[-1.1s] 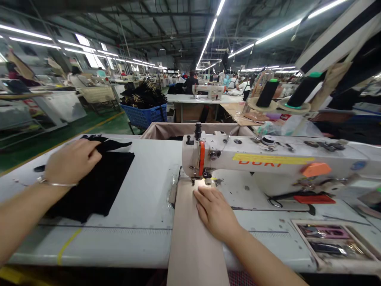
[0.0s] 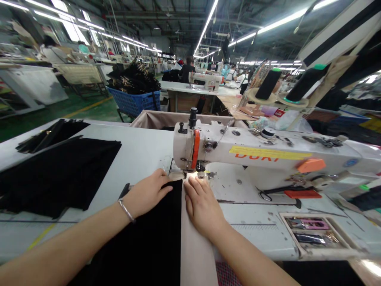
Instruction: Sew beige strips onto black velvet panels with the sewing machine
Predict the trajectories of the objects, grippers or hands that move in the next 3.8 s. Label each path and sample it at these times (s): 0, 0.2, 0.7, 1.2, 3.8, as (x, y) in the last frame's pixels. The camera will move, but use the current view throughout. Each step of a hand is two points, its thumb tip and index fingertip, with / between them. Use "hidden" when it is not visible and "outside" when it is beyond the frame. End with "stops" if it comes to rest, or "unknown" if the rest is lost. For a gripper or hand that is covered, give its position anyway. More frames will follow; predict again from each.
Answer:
black velvet panel: (140, 242) (145, 239) (154, 231) stops
beige strip: (196, 250) (198, 247) (199, 241) (199, 241) (198, 224)
left hand: (171, 184)/(174, 183) (174, 186)/(178, 181) (180, 176)/(177, 179) (180, 186)/(185, 184) (181, 206)/(191, 197)
right hand: (189, 196)/(184, 182) (190, 196)/(185, 181) (188, 195)/(186, 179) (184, 199)/(185, 182) (188, 269)/(182, 265)

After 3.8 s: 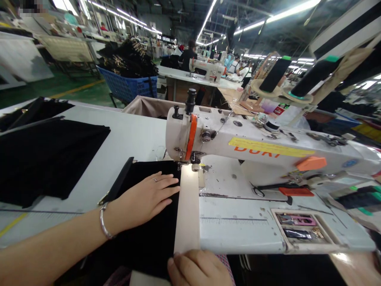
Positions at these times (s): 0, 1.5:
black velvet panel: (142, 222) (151, 174)
beige strip: (188, 218) (187, 182)
left hand: (172, 199)/(183, 190) (163, 202)/(175, 203)
right hand: (175, 265)/(168, 261) (184, 209)/(175, 198)

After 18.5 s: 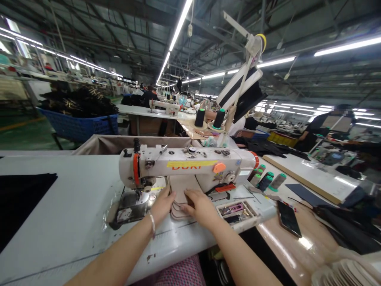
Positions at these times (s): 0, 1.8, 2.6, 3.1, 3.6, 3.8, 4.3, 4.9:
beige strip: hidden (134, 250) (133, 245) (132, 245) (133, 242) (132, 244) (132, 251) (135, 256)
black velvet panel: (17, 203) (17, 203) (17, 203) (17, 203) outside outside (21, 275) (44, 241)

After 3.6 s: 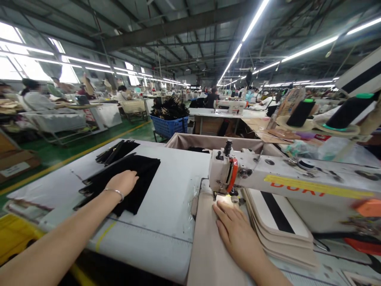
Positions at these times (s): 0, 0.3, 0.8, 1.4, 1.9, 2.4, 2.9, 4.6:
beige strip: (214, 246) (214, 249) (216, 258) (220, 267) (233, 268) (234, 272) (234, 273) (232, 249)
black velvet panel: (125, 181) (122, 180) (161, 242) (196, 246) (211, 229) (213, 231) (209, 232) (212, 229)
left hand: (141, 175)/(141, 177) (133, 165)/(133, 166) (190, 196)/(188, 187) (196, 196)/(194, 197) (211, 198)/(211, 200) (211, 200)/(213, 201) (210, 214)/(217, 209) (208, 242)/(224, 231)
right hand: (221, 223)/(214, 207) (222, 223)/(214, 208) (221, 223)/(215, 207) (221, 221)/(215, 207) (218, 221)/(217, 203) (217, 223)/(216, 205) (218, 223)/(216, 205) outside

